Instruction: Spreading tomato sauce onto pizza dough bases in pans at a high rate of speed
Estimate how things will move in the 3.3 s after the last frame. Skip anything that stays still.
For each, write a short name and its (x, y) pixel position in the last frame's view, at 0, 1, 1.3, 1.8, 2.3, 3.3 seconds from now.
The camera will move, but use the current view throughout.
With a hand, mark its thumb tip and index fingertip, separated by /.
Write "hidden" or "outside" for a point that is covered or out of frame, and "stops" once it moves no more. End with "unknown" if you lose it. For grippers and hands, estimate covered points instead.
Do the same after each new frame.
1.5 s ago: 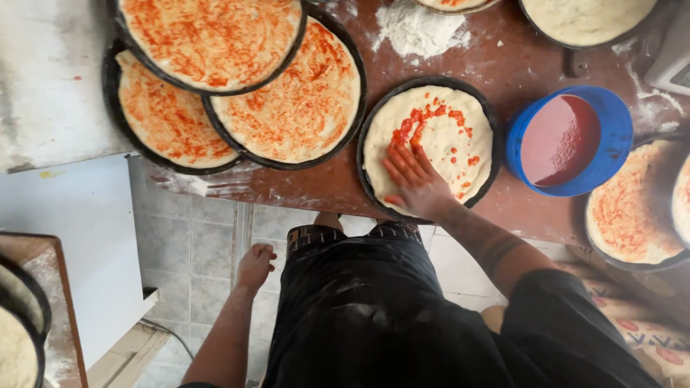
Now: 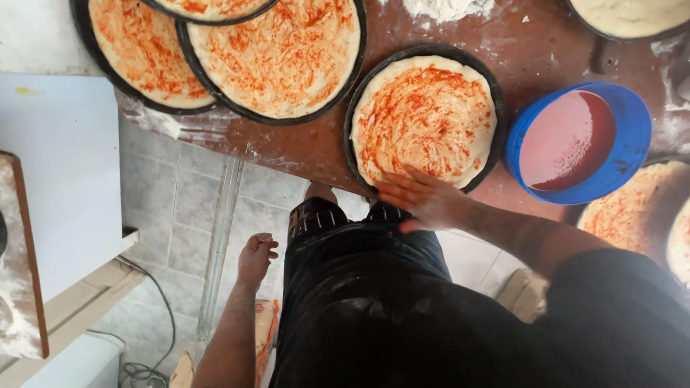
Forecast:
left hand: (268, 240)/(271, 239) (264, 226)/(266, 224) (242, 199)/(244, 200) (205, 184)/(210, 188) (205, 176)/(211, 179) (293, 202)/(293, 203)
right hand: (395, 231)/(378, 188) (386, 148)/(407, 105) (389, 150)/(427, 123) (444, 119)/(490, 123) (324, 139)/(350, 98) (437, 179)/(465, 146)

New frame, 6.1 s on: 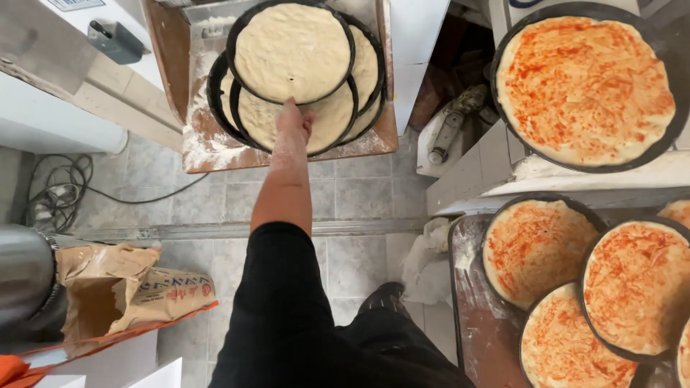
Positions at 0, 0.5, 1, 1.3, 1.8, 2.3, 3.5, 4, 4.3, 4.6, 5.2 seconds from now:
round black pan of pizza dough: (291, 52) (295, 44) (372, 103) (568, 268) outside outside outside outside outside outside outside
left hand: (290, 96)/(296, 109) (287, 88)/(291, 91) (318, 191)/(320, 187) (436, 287)/(435, 280) outside outside outside outside (459, 373)/(454, 377) outside outside

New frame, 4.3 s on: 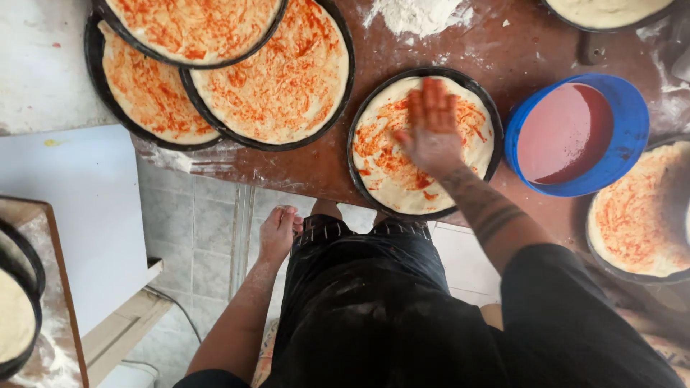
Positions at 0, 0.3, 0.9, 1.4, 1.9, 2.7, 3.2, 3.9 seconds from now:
round black pan of pizza dough: (425, 143) (425, 143) (429, 145) (427, 141) (417, 157) (420, 153) (416, 153) (422, 158)
left hand: (289, 208)/(296, 211) (310, 198)/(316, 201) (354, 130)/(349, 141) (353, 128)/(347, 136) (357, 192)/(357, 195) stops
right hand: (388, 137)/(407, 93) (398, 243)/(375, 194) (379, 195)/(367, 147) (355, 132)/(378, 92) (370, 186)/(384, 140) (410, 172)/(452, 154) (396, 185)/(439, 166) (420, 200)/(448, 163)

